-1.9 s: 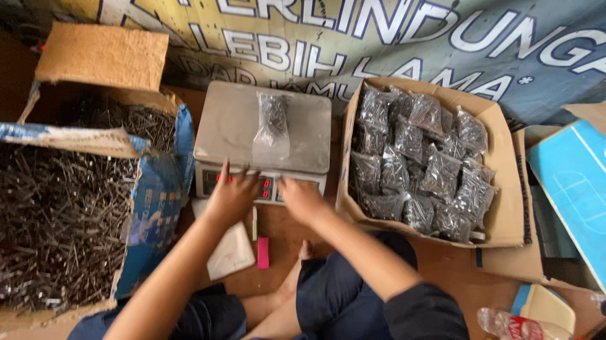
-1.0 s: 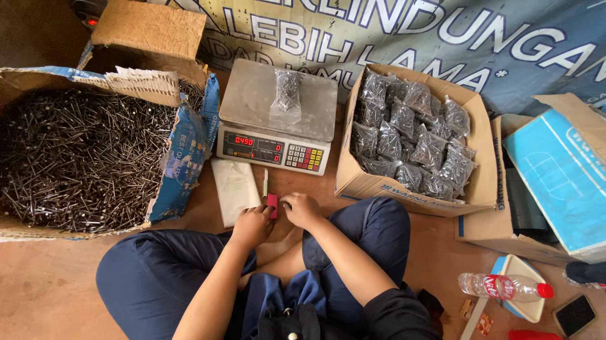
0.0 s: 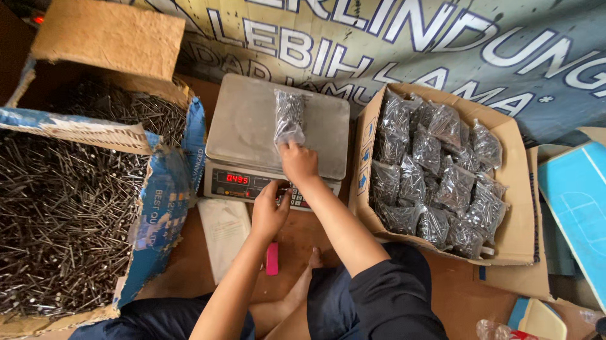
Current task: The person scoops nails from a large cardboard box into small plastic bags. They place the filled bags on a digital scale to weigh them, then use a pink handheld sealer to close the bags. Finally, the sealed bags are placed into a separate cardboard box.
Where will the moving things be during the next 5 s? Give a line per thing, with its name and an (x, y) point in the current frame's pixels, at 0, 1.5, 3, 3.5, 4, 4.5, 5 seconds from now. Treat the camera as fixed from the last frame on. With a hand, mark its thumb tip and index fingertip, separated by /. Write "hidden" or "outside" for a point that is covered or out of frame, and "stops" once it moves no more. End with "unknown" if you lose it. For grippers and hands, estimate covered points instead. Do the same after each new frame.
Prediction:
small clear plastic bag of nails: (290, 116) (291, 130) (290, 121) (294, 210) (315, 242) (310, 229) (310, 237)
left hand: (290, 190)/(288, 183) (262, 275)/(271, 270) (283, 172)/(301, 159) (291, 167)/(286, 163) (290, 219)/(289, 219) (286, 223)/(287, 224) (293, 221)/(293, 222)
right hand: (286, 148)/(284, 150) (274, 294)/(273, 299) (304, 159)/(294, 149) (325, 168)/(323, 168) (338, 222)/(328, 222) (328, 224)/(320, 223) (318, 214)/(313, 211)

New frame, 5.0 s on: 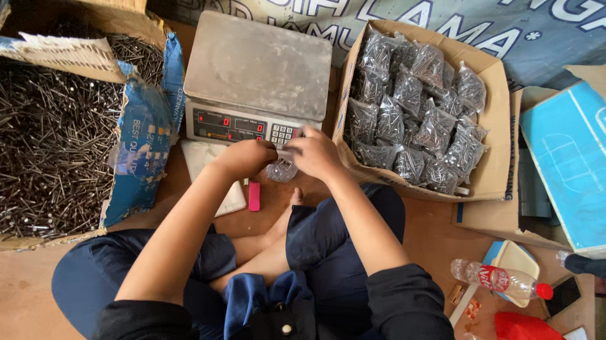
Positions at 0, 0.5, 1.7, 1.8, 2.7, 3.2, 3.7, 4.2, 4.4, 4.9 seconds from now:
small clear plastic bag of nails: (281, 168) (278, 167) (287, 168) (290, 162) (284, 157) (281, 149) (278, 151) stops
left hand: (270, 160)/(271, 161) (274, 156)/(275, 156) (271, 164)/(272, 163) (270, 158)/(272, 162) (269, 163)/(268, 129) (270, 154)/(271, 151) (268, 145)/(268, 145) (258, 151)/(261, 155) (255, 151)/(263, 152) (262, 148)/(261, 136)
right hand: (293, 152)/(288, 149) (285, 159)/(282, 147) (309, 164)/(309, 167) (311, 165)/(309, 163) (295, 160)/(294, 154) (289, 158)/(297, 126) (286, 148)/(289, 141) (296, 150)/(291, 151) (293, 155)/(288, 152) (292, 151)/(291, 145)

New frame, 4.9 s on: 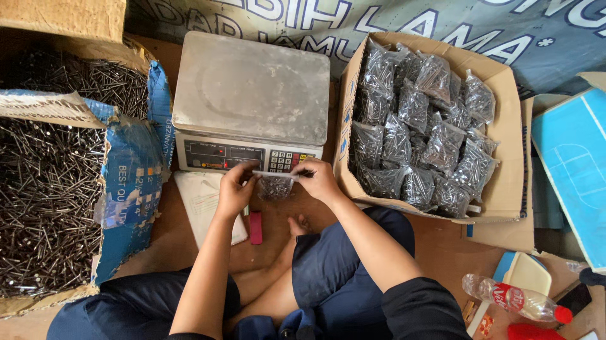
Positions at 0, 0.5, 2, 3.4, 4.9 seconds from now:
pink handheld stapler-style sealer: (256, 228) (256, 228) (256, 228) (301, 172) (294, 182)
left hand: (260, 176)/(258, 164) (257, 182)/(264, 178) (265, 187)/(263, 170) (275, 184)/(271, 180) (280, 196)/(282, 180)
right hand: (292, 177)/(290, 172) (297, 178)/(291, 177) (291, 179)/(290, 174) (297, 173)/(307, 168) (284, 193)/(298, 171)

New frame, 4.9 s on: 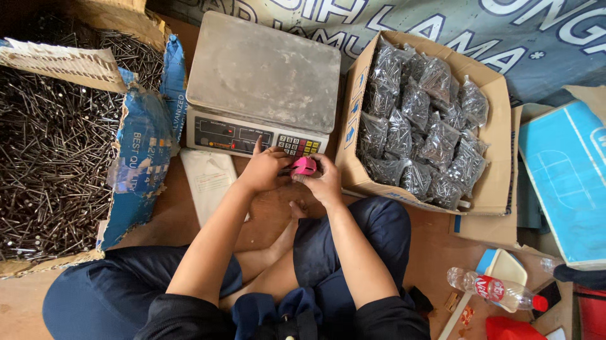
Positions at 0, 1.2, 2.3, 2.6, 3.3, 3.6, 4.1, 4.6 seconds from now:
small clear plastic bag of nails: (288, 172) (280, 174) (268, 176) (272, 177) (279, 172) (286, 173) (285, 174) (288, 179)
pink handheld stapler-style sealer: (304, 166) (296, 168) (284, 169) (286, 170) (287, 185) (270, 197) (266, 202) (268, 203)
left hand: (288, 180)/(291, 165) (281, 185)/(282, 164) (269, 196)/(272, 153) (273, 184)/(276, 168) (270, 178)/(274, 168) (271, 173)/(272, 164) (272, 172)/(272, 163) (276, 185)/(280, 166)
right hand: (293, 176)/(307, 157) (284, 181)/(296, 157) (276, 180)/(289, 156) (277, 182)/(291, 160) (282, 197)/(294, 174) (263, 207)/(265, 184) (263, 217)/(265, 193) (269, 218)/(279, 199)

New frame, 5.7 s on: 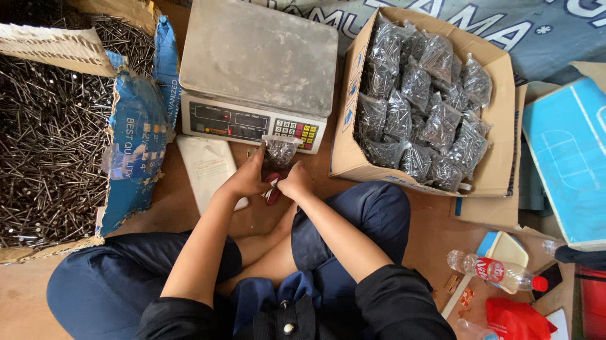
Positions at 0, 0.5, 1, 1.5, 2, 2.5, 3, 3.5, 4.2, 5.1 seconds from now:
small clear plastic bag of nails: (280, 152) (280, 152) (280, 152) (280, 152) (281, 150) (338, 165) (342, 269) (421, 233) (486, 71) (478, 67)
pink handheld stapler-style sealer: (273, 187) (271, 177) (269, 174) (267, 184) (265, 182) (265, 182) (265, 182) (265, 182) hidden hidden
left hand: (274, 184)/(267, 141) (263, 193)/(263, 148) (257, 181)/(260, 153) (252, 167)/(253, 143) (277, 134)/(273, 130) (329, 193)/(324, 153) (332, 272)/(332, 271) (408, 240)/(402, 229) (460, 87)/(464, 63) (455, 89)/(462, 71)
right hand: (284, 183)/(302, 163) (277, 185)/(297, 167) (267, 188)/(283, 166) (271, 185)/(280, 169) (293, 143)/(295, 140) (365, 141)/(368, 138) (338, 263)/(335, 248) (413, 245)/(409, 221) (482, 80)/(498, 76) (465, 98)/(496, 86)

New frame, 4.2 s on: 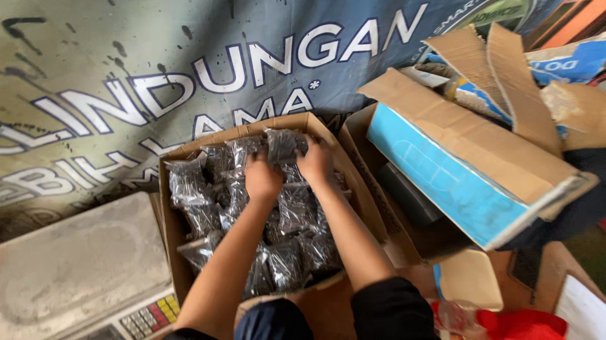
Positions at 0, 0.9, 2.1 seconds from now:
left hand: (277, 167)/(266, 147) (286, 162)/(278, 148) (288, 156)/(288, 146)
right hand: (294, 148)/(307, 134) (299, 165)/(312, 142) (314, 159)/(312, 141)

